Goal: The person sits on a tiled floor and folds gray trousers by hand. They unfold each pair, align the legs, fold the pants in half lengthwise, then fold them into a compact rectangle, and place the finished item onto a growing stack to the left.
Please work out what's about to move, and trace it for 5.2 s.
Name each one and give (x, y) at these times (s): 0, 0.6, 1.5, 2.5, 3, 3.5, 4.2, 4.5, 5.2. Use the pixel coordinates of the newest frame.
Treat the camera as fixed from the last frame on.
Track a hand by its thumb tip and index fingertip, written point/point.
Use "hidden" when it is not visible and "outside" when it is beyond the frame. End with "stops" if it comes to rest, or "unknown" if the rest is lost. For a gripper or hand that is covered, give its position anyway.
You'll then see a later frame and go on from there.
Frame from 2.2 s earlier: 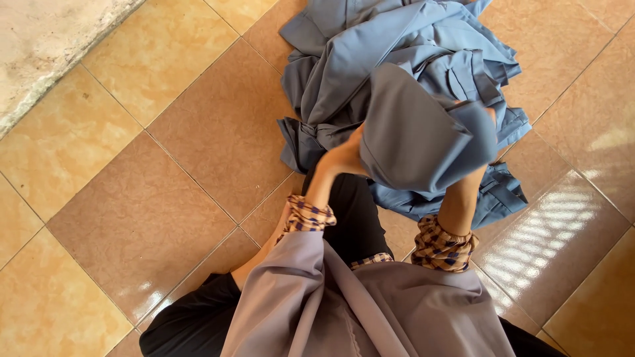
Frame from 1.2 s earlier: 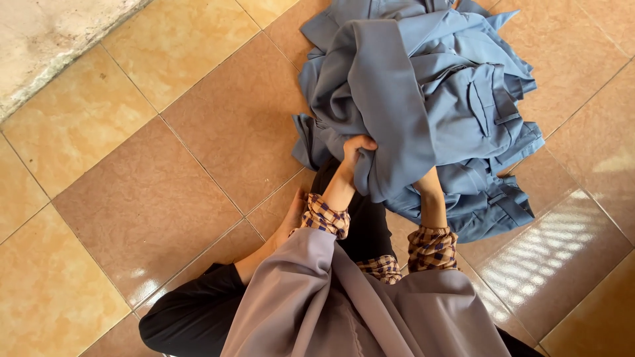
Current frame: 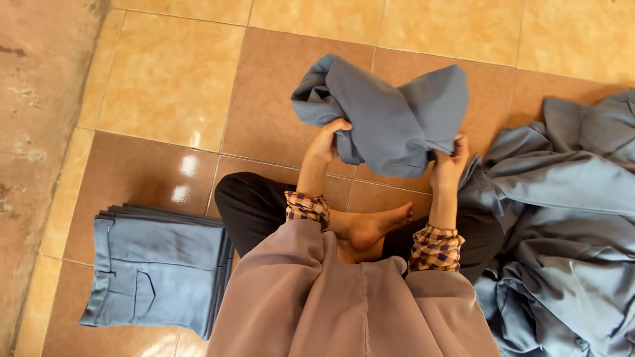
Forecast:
gray trousers: (385, 117) (350, 132) (346, 135) (343, 139) (332, 135) (342, 135) (396, 88) (361, 136) (346, 143)
left hand: (356, 123)/(345, 116) (347, 157)/(324, 141) (343, 116)/(336, 131) (319, 129)/(308, 119) (343, 141)/(333, 135) (338, 151)/(330, 138) (267, 91)/(274, 81) (319, 115)/(317, 109) (311, 110)/(311, 103)
right hand: (431, 146)/(450, 138) (402, 151)/(405, 159) (387, 149)/(410, 132) (399, 143)/(402, 136) (339, 167)/(342, 149) (386, 123)/(385, 129) (522, 112)/(538, 91) (409, 114)/(422, 107) (358, 159)/(361, 134)

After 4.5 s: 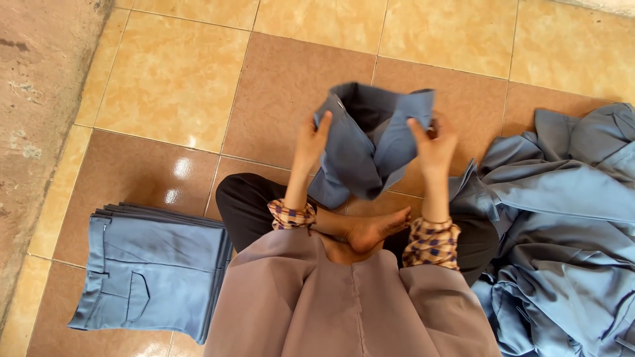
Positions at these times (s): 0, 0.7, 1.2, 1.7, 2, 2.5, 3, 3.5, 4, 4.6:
gray trousers: (365, 141) (351, 147) (343, 137) (359, 122) (424, 92) (361, 131) (354, 129) (319, 128) (368, 124) (335, 127)
left hand: (325, 119)/(323, 114) (318, 114)/(318, 107) (296, 105)/(282, 89) (297, 89)/(289, 69) (247, 74)/(237, 47) (274, 127)/(260, 138) (328, 136)/(328, 142) (259, 109)/(256, 108) (276, 109)/(272, 113) (243, 138)/(223, 152)
right hand: (412, 121)/(425, 114) (362, 162)/(366, 139) (381, 173)/(378, 168) (454, 136)/(454, 122) (566, 150)/(593, 125) (394, 171)/(395, 172) (376, 174)/(380, 172) (411, 166)/(411, 162) (505, 156)/(506, 143) (395, 177)/(395, 177)

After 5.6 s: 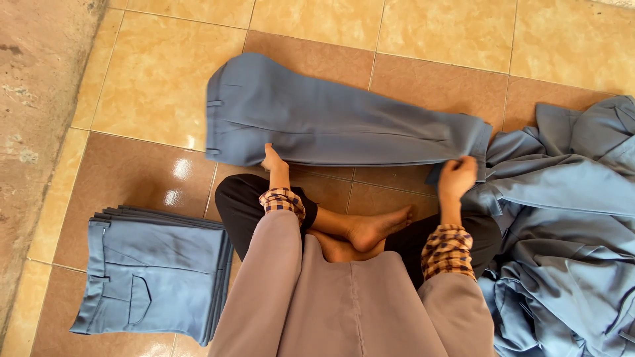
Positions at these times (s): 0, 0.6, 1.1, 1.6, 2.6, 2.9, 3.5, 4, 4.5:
gray trousers: (342, 121) (363, 129) (350, 129) (322, 117) (289, 117) (284, 115) (297, 117) stops
left hand: (270, 141)/(264, 161) (267, 144)/(255, 144) (364, 178)/(347, 146) (307, 159)/(284, 128) (306, 160)/(276, 130) (301, 158)/(269, 131) (308, 160)/(285, 131) (304, 158)/(280, 131) (330, 150)/(316, 124)
right hand: (456, 163)/(459, 159) (447, 173)/(451, 168) (425, 179)/(426, 170) (403, 187)/(415, 156) (385, 172)/(394, 160) (379, 169)/(394, 152) (412, 174)/(437, 157) (408, 175)/(430, 158) (343, 153)/(349, 136)

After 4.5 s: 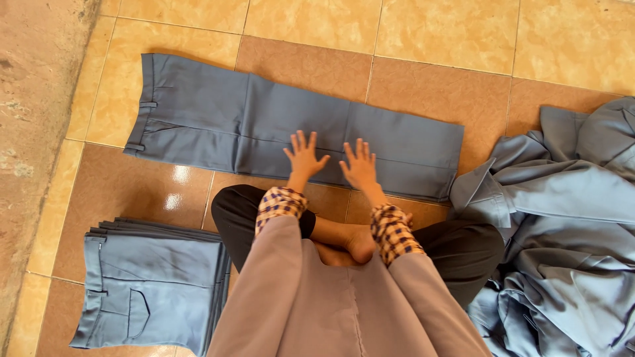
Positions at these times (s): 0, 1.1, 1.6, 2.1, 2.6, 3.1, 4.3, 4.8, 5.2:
gray trousers: (293, 127) (295, 130) (309, 132) (323, 139) (336, 145) (320, 144) (301, 141) (295, 139) (301, 140)
left hand: (328, 159)/(313, 133) (293, 155)/(263, 131) (314, 161)/(284, 135) (345, 177)/(315, 147) (364, 182)/(337, 151) (407, 168)/(402, 169) (316, 152)/(310, 143) (300, 153)/(290, 144) (306, 156)/(290, 141)
right hand: (342, 162)/(348, 144) (440, 168)/(463, 162) (475, 164)/(483, 163) (464, 156)/(478, 150) (475, 155)/(485, 150) (406, 169)/(414, 171) (402, 169)/(414, 169) (400, 174)/(408, 171) (411, 171)/(418, 169)

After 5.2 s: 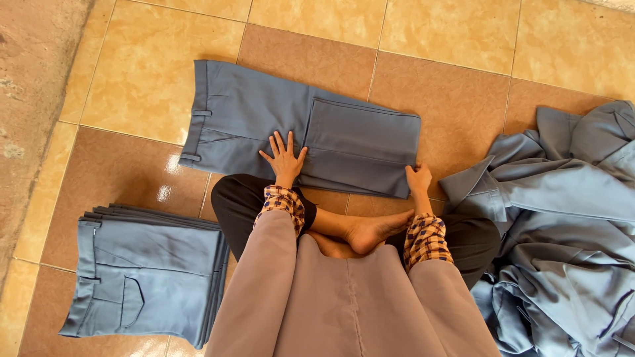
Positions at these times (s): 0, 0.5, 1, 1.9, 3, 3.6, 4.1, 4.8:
gray trousers: (301, 131) (354, 142) (381, 149) (356, 142) (343, 142) (333, 138) (322, 137) (362, 144)
left hand: (305, 147)/(289, 131) (303, 145)/(285, 132) (319, 150)/(298, 136) (398, 150)/(393, 152) (335, 146)/(333, 144) (286, 138)/(285, 137) (261, 137)/(260, 138) (314, 148)/(301, 135)
right hand: (408, 166)/(415, 165) (467, 176)/(476, 174) (500, 184)/(506, 181) (417, 158)/(426, 158) (403, 169)/(411, 169) (384, 167)/(392, 165) (370, 160)/(378, 160) (412, 164)/(420, 164)

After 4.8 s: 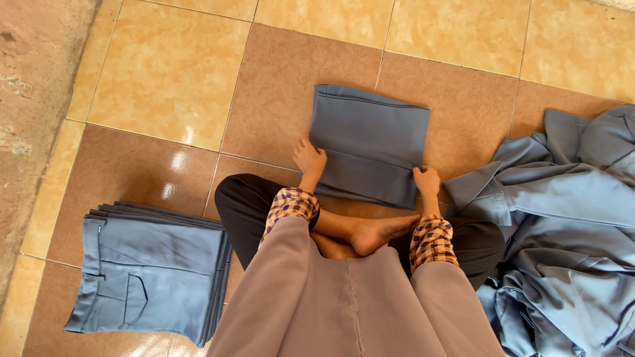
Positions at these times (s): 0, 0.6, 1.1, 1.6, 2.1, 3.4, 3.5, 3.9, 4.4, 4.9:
gray trousers: (367, 146) (371, 145) (371, 145) (365, 146) (390, 99) (365, 144) (365, 144) (365, 144) (365, 146) (370, 151)
left hand: (318, 150)/(306, 137) (351, 159)/(343, 137) (333, 153)/(321, 133) (364, 137)/(351, 142) (328, 95)/(339, 112) (355, 161)/(348, 139) (353, 158)/(342, 137) (332, 152)/(318, 134) (332, 149)/(313, 137) (335, 136)/(326, 142)
right hand: (417, 167)/(425, 167) (354, 158)/(363, 143) (409, 162)/(430, 158) (392, 162)/(395, 145) (393, 153)/(386, 155) (357, 158)/(365, 142) (363, 158)/(374, 141) (384, 165)/(405, 151) (400, 163)/(415, 161) (409, 155)/(414, 153)

